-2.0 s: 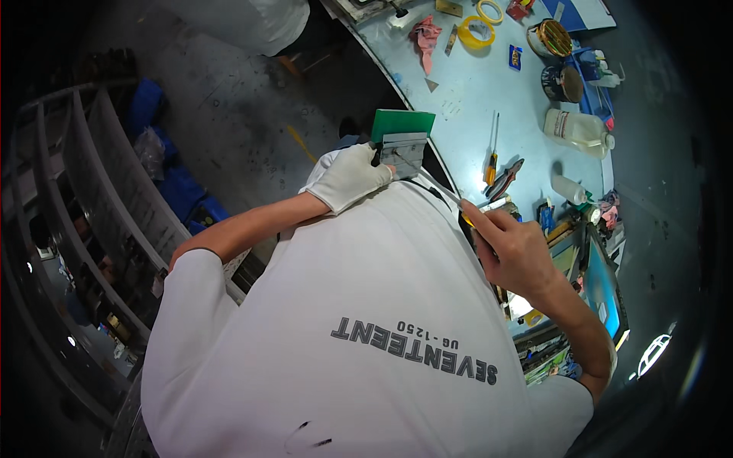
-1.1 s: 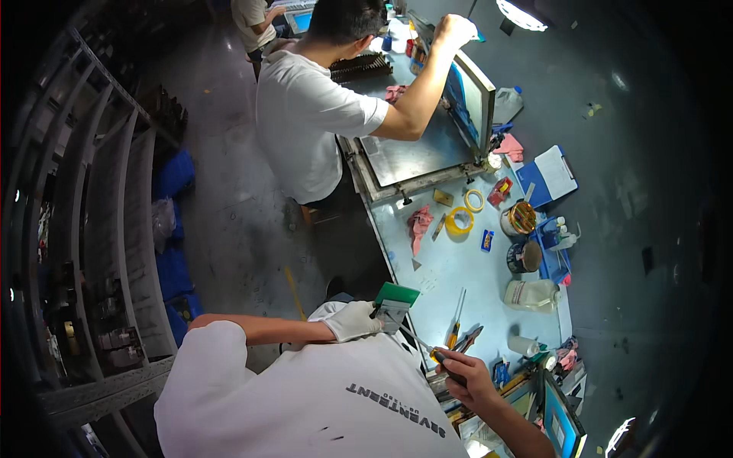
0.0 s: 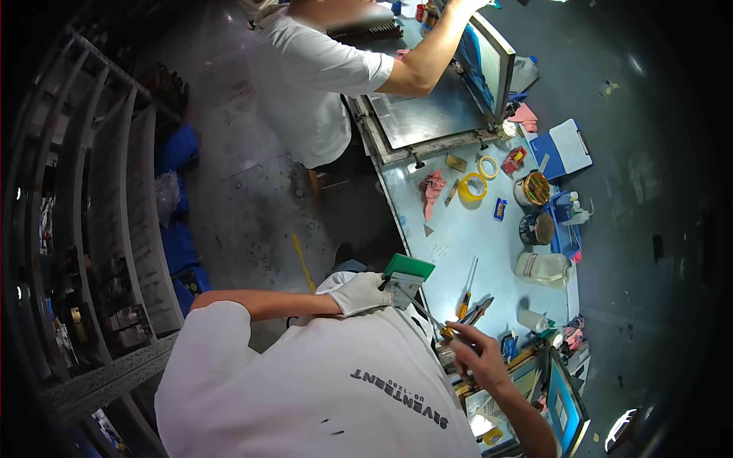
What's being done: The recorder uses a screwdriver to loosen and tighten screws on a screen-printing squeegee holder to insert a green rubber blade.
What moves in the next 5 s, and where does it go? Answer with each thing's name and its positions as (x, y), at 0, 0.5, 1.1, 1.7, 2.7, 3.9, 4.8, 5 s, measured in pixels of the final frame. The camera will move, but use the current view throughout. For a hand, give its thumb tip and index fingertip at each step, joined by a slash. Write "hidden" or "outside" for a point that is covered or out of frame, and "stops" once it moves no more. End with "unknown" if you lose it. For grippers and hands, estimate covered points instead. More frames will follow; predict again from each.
metal squeegee holder: (402, 290) (402, 292) (398, 291) (402, 288) (406, 288) (416, 285) (428, 250) (427, 248)
green rubber blade: (410, 267) (409, 271) (404, 266) (409, 263) (414, 261) (424, 254) (456, 228) (462, 234)
long screwdriver with black and yellow handle: (441, 329) (438, 335) (441, 323) (443, 320) (449, 315) (457, 287) stops
left hand: (394, 298)/(392, 296) (393, 299)/(388, 299) (393, 296)/(387, 296) (396, 294)/(390, 293) (395, 291)/(390, 292) (402, 284)/(404, 279) (425, 255)/(427, 251) (427, 249)/(429, 245)
right hand: (452, 349)/(448, 329) (448, 352)/(444, 333) (463, 340)/(455, 337) (462, 343)/(464, 320) (468, 341)/(476, 319) (455, 301)/(467, 297) (442, 270)/(439, 264) (434, 277)/(431, 273)

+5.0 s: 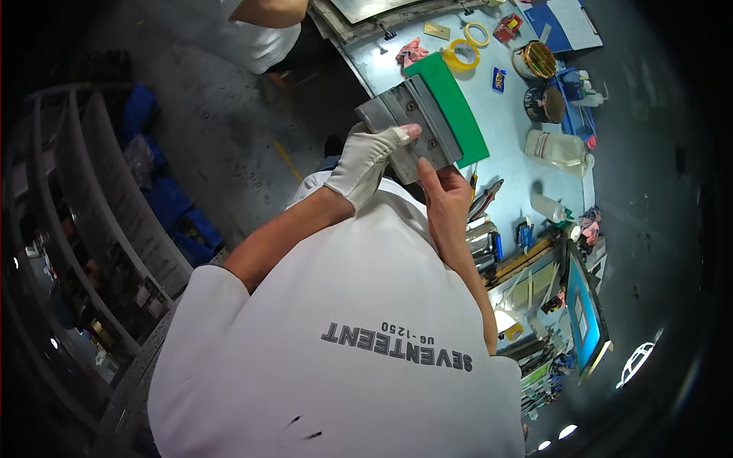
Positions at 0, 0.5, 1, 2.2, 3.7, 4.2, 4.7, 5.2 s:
metal squeegee holder: (409, 128) (397, 149) (400, 179) (407, 196) (400, 158) (406, 172) (407, 183) (402, 194)
green rubber blade: (454, 105) (445, 145) (448, 179) (499, 170) (527, 188) (472, 191) (472, 200) (475, 212)
left hand: (408, 129)/(410, 124) (395, 136)/(398, 137) (404, 164)/(409, 162) (413, 180)/(418, 179) (397, 138)/(406, 139) (412, 152)/(417, 154) (413, 167)/(416, 168) (413, 182)/(416, 178)
right hand: (425, 164)/(421, 159) (441, 184)/(447, 211) (442, 218)/(449, 244) (542, 179)/(532, 196) (552, 125)/(534, 137) (472, 122)/(469, 145) (466, 135)/(470, 160) (455, 151)/(470, 172)

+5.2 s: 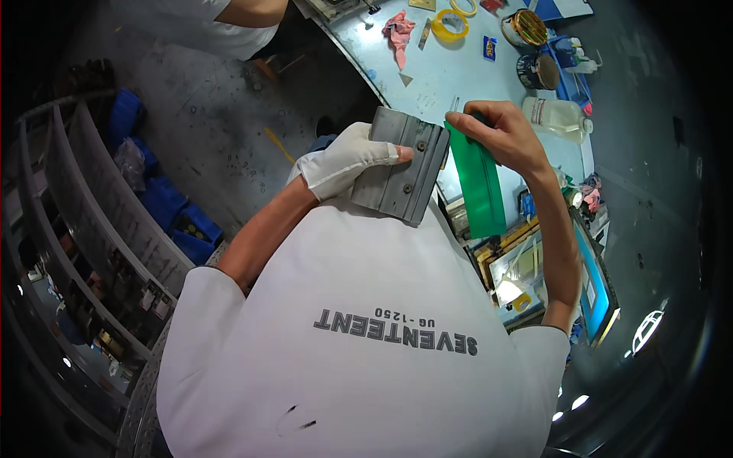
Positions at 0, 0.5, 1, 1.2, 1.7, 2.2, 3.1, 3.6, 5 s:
metal squeegee holder: (401, 165) (407, 151) (405, 144) (406, 147) (403, 153) (401, 151) (423, 174) (429, 257) (425, 131)
green rubber blade: (478, 179) (463, 158) (459, 148) (458, 151) (454, 157) (450, 152) (483, 178) (525, 264) (470, 127)
left hand: (411, 151)/(414, 148) (412, 136)/(417, 136) (413, 127)/(418, 128) (411, 131)/(417, 132) (414, 138)/(417, 139) (409, 132)/(414, 133) (431, 171)/(432, 156) (418, 282)/(431, 260) (421, 103)/(427, 112)
right hand: (453, 117)/(469, 138) (451, 89)/(453, 117) (475, 105)/(445, 98) (471, 107)/(445, 99) (462, 112)/(437, 109) (463, 105)/(431, 97) (529, 99)/(426, 97) (596, 245)/(432, 224) (478, 90)/(434, 101)

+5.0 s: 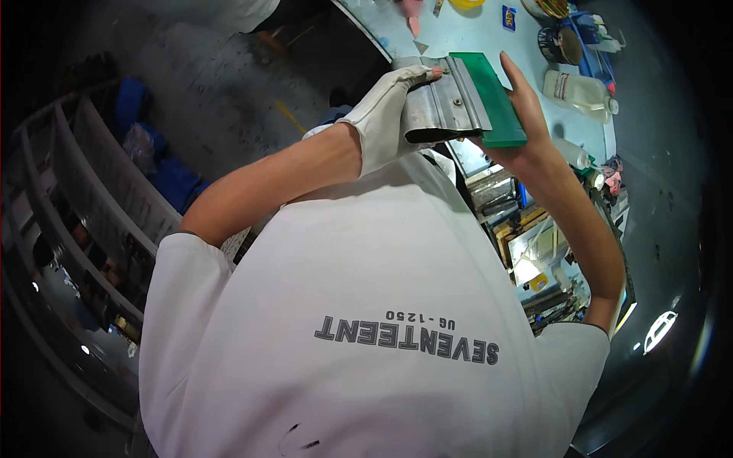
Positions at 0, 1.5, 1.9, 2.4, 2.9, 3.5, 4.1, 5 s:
metal squeegee holder: (443, 100) (436, 99) (418, 77) (430, 82) (422, 93) (417, 97) (397, 98) (377, 94)
green rubber blade: (494, 97) (492, 96) (464, 56) (452, 36) (438, 48) (416, 48) (385, 54) (358, 57)
long screwdriver with black and yellow handle: (469, 107) (469, 107) (469, 107) (469, 107) (469, 107) (469, 107) (469, 107) (483, 119)
left hand: (438, 69)/(445, 80) (422, 69)/(436, 76) (391, 49)/(427, 54) (411, 89)/(420, 76) (398, 71)/(406, 71) (394, 85)/(395, 82) (380, 100)/(382, 96) (370, 98)/(369, 92)
right hand: (501, 57)/(452, 68) (534, 53)/(450, 43) (499, 104)/(455, 70) (461, 109)/(449, 88) (457, 112)/(444, 96) (458, 124)/(478, 121) (474, 120)/(488, 117) (486, 147)/(486, 134)

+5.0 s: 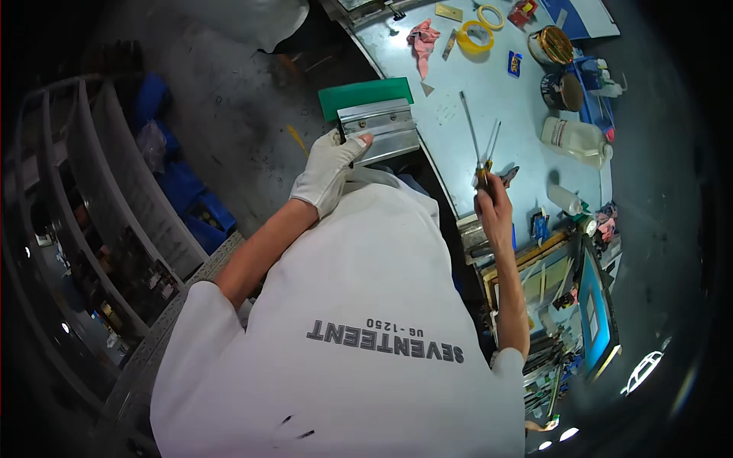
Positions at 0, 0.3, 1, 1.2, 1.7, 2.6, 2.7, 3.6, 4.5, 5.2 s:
metal squeegee holder: (378, 131) (392, 120) (404, 123) (403, 123) (387, 88) (314, 74) (312, 73) (308, 75) stops
green rubber blade: (365, 94) (374, 75) (382, 61) (383, 61) (357, 41) (293, 46) (291, 44) (292, 46) (291, 51) (286, 50)
long screwdriver with black and yellow handle: (479, 164) (457, 193) (453, 206) (452, 207) (447, 167) (384, 10) (380, 7) outside hidden outside
left hand: (371, 134)/(372, 128) (374, 122)/(377, 120) (375, 130)/(380, 113) (373, 128)/(378, 112) (357, 94)/(370, 90) (297, 80)/(306, 82) (296, 78)/(304, 80) (293, 81)/(303, 78) (292, 85)/(304, 82) (291, 81)/(297, 87)
right hand: (478, 191)/(480, 178) (463, 225)/(468, 205) (460, 234)/(464, 213) (461, 233)/(464, 210) (453, 196)/(455, 176) (403, 25)/(361, 49) (399, 20)/(357, 44) outside/(341, 15) unknown

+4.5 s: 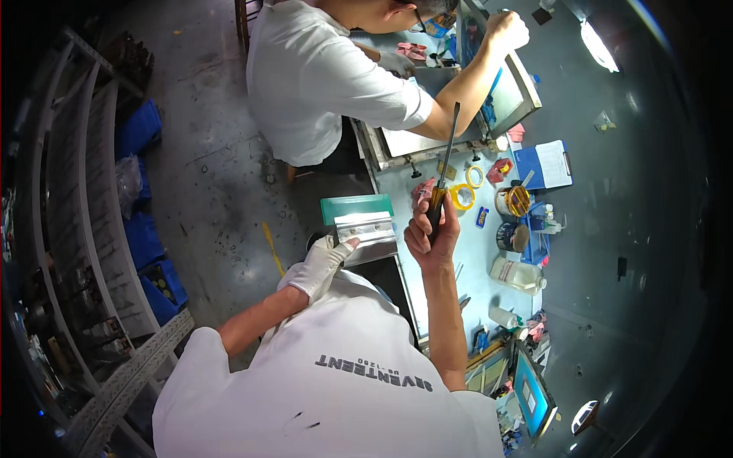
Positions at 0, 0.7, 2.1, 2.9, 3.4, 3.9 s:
long screwdriver with black and yellow handle: hidden (439, 182) (427, 180) (423, 163) stops

